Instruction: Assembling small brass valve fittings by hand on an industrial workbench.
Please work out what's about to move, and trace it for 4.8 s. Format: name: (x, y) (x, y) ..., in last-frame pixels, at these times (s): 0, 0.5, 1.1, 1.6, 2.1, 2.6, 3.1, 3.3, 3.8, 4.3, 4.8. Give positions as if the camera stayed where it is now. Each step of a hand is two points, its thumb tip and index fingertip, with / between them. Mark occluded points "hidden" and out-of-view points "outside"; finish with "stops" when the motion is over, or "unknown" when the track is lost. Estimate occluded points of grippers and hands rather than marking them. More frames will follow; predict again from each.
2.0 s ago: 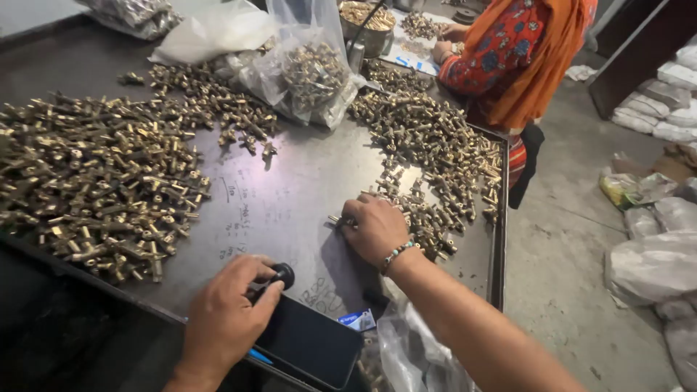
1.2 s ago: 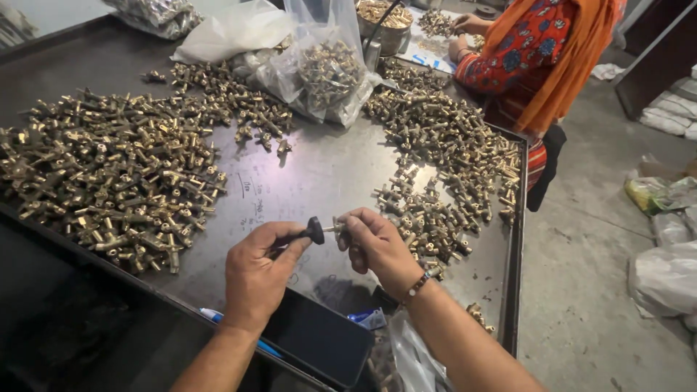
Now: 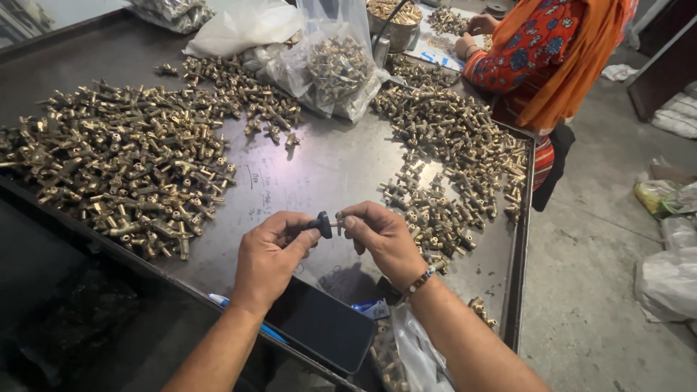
black knob tool: (322, 224) (331, 235) (332, 226) (303, 214) (327, 227) (325, 224) (331, 231) (329, 236) (335, 230) (298, 206) (323, 226)
brass valve fitting: (341, 223) (345, 234) (348, 224) (295, 201) (237, 175) stops
brass valve fitting: hidden hidden hidden (374, 215) (355, 211) (352, 219) (351, 227) (347, 234) (351, 227) hidden hidden
left hand: (315, 233)/(315, 225) (322, 247)/(319, 233) (323, 241)/(320, 230) (299, 223)/(288, 218) (320, 236)/(316, 225) (316, 233)/(313, 223) (323, 241)/(322, 230) (319, 237)/(323, 232) (327, 241)/(322, 231) (295, 216)/(285, 210) (316, 233)/(309, 224)
right hand: (349, 221)/(341, 221) (348, 228)/(339, 236) (351, 215)/(356, 231) (374, 214)/(376, 192) (358, 217)/(353, 211) (355, 226)/(351, 215) (353, 236)/(350, 223) (349, 244)/(344, 230) (355, 227)/(349, 229) (360, 216)/(359, 182) (390, 232)/(395, 217)

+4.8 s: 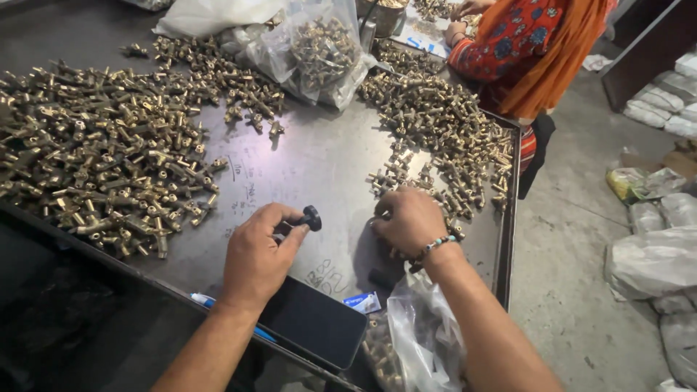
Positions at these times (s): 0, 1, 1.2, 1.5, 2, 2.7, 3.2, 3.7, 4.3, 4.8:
black knob tool: (311, 219) (316, 215) (314, 216) (316, 217) (322, 225) (289, 201) (304, 212) (316, 224) (321, 223) (314, 222)
brass valve fitting: (382, 217) (325, 217) (333, 210) (332, 214) (336, 225) (353, 199) (210, 227) stops
brass valve fitting: hidden hidden hidden hidden hidden hidden (383, 232) (361, 202) (339, 223) (325, 222)
left hand: (304, 227)/(297, 217) (308, 225)/(301, 214) (305, 226)/(299, 216) (308, 227)/(302, 216) (312, 231)/(313, 222) (284, 212)/(273, 203) (298, 222)/(287, 211) (309, 234)/(303, 223) (311, 232)/(308, 221) (304, 228)/(306, 220)
right hand: (378, 224)/(384, 209) (338, 215)/(327, 211) (344, 205)/(337, 209) (343, 208)/(338, 211) (340, 228)/(334, 217) (364, 194)/(358, 197) (385, 239)/(382, 221) (370, 207)/(369, 200) (350, 214)/(342, 222) (337, 220)/(330, 218)

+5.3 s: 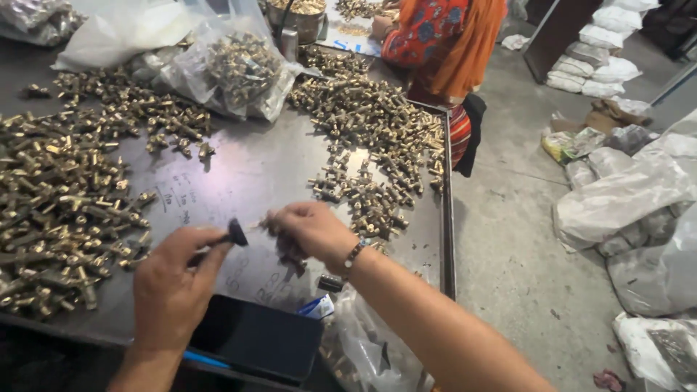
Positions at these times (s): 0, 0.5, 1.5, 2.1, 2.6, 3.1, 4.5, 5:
black knob tool: (236, 233) (233, 223) (233, 231) (231, 229) (256, 227) (274, 231) (284, 235) (263, 226)
brass valve fitting: (267, 223) (184, 202) stops
brass valve fitting: (292, 261) (294, 247) (249, 280) (256, 273) (303, 222) (299, 222) (306, 233) (283, 169)
left hand: (227, 246)/(216, 231) (228, 235)/(215, 226) (228, 240)/(216, 237) (229, 238)/(218, 234) (247, 236)/(243, 225) (265, 239)/(262, 228) (271, 243)/(269, 231) (258, 237)/(249, 230)
right hand: (268, 216)/(274, 240) (286, 241)/(306, 229) (256, 295)/(260, 281) (259, 288)/(261, 279) (306, 230)/(302, 215) (312, 211)/(305, 228) (307, 218)/(307, 240) (316, 168)/(303, 184)

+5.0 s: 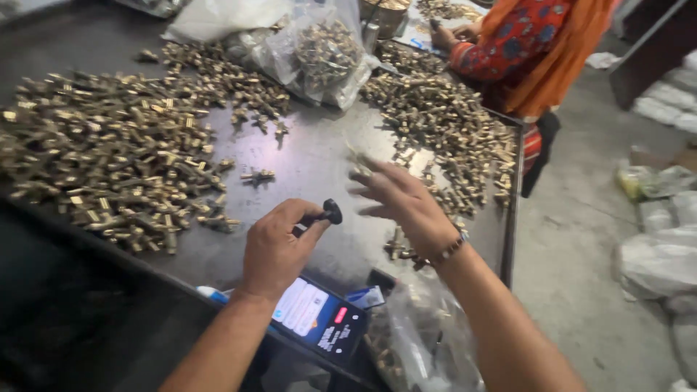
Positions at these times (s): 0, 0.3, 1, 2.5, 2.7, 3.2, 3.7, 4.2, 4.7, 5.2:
black knob tool: (332, 211) (338, 223) (347, 226) (334, 224) (333, 224) (335, 229) (340, 224) stops
brass valve fitting: (357, 161) (227, 156) stops
brass valve fitting: hidden hidden (367, 228) (253, 200) (234, 201) hidden hidden hidden hidden hidden
brass valve fitting: hidden hidden hidden hidden hidden (407, 243) (389, 210) (362, 214) (357, 219) (355, 226)
left hand: (326, 221)/(319, 213) (332, 233)/(324, 222) (338, 234)/(335, 221) (327, 231)/(322, 219) (324, 231)/(321, 217) (326, 235)/(323, 222) stops
right hand: (390, 165)/(373, 178) (397, 220)/(381, 204) (371, 236)/(368, 230) (367, 188)/(367, 150) (412, 238)/(397, 218) (403, 246)/(399, 234) (377, 215)/(390, 209) (369, 218)/(364, 209) (368, 222)/(362, 213) (360, 231)/(357, 221)

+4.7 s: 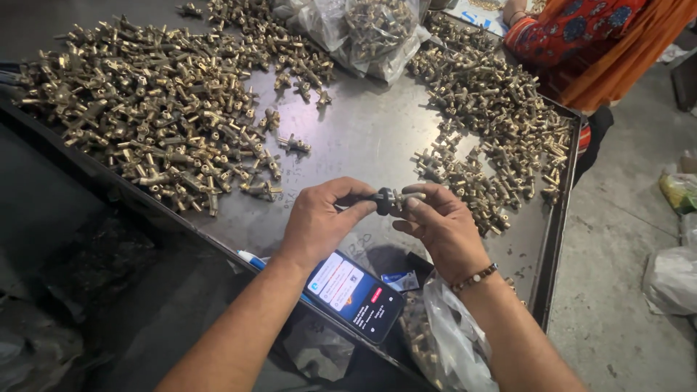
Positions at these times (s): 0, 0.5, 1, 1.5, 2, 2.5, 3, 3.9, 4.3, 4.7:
black knob tool: (382, 201) (383, 202) (386, 206) (359, 171) (370, 191) (374, 194) (379, 192) (380, 203) (388, 205) (371, 197)
brass valve fitting: (404, 198) (402, 205) (402, 211) (376, 163) (287, 164) stops
brass valve fitting: hidden hidden hidden hidden hidden (433, 172) (399, 191) (394, 204) (402, 206) (342, 149)
left hand: (373, 206)/(372, 194) (371, 206)/(373, 197) (375, 211)/(375, 198) (353, 181)/(343, 170) (362, 199)/(357, 187) (366, 202)/(361, 190) (370, 201)/(368, 189) (369, 205)/(371, 196) (376, 212)/(375, 199) (355, 205)/(359, 191)
right hand: (413, 202)/(407, 193) (404, 211)/(401, 200) (407, 209)/(403, 204) (419, 188)/(412, 161) (448, 215)/(454, 206) (429, 175)/(434, 170) (411, 195)/(402, 194) (395, 207)/(388, 199) (407, 195)/(405, 220) (381, 191)/(395, 146)

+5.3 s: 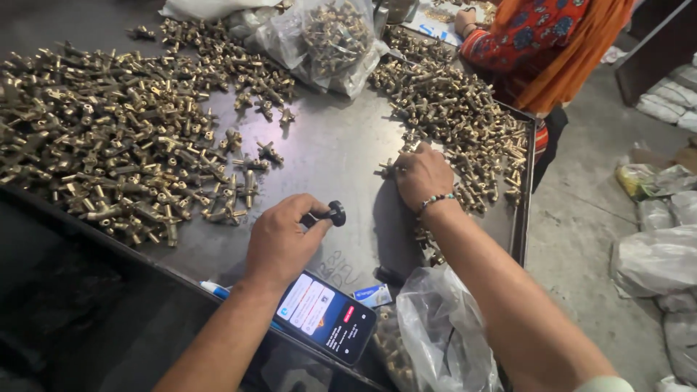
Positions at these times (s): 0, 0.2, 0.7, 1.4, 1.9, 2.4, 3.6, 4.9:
black knob tool: (337, 213) (339, 207) (342, 205) (342, 213) (347, 214) (336, 210) (337, 204) (324, 197)
brass valve fitting: (388, 169) (381, 169) (364, 204) (356, 212) (363, 213) (349, 176) hidden hidden
left hand: (328, 223)/(322, 211) (331, 217)/(325, 204) (333, 215)/(330, 203) (331, 216)/(334, 206) (338, 222)/(335, 209) (327, 217)/(321, 206) (328, 211)/(325, 201) (319, 207)/(310, 198)
right hand: (395, 170)/(397, 168) (383, 181)/(386, 173) (377, 204)/(366, 202) (359, 218)/(352, 208) (369, 207)/(366, 224) (368, 181)/(357, 181) (369, 205)/(364, 198) (327, 162)/(331, 120)

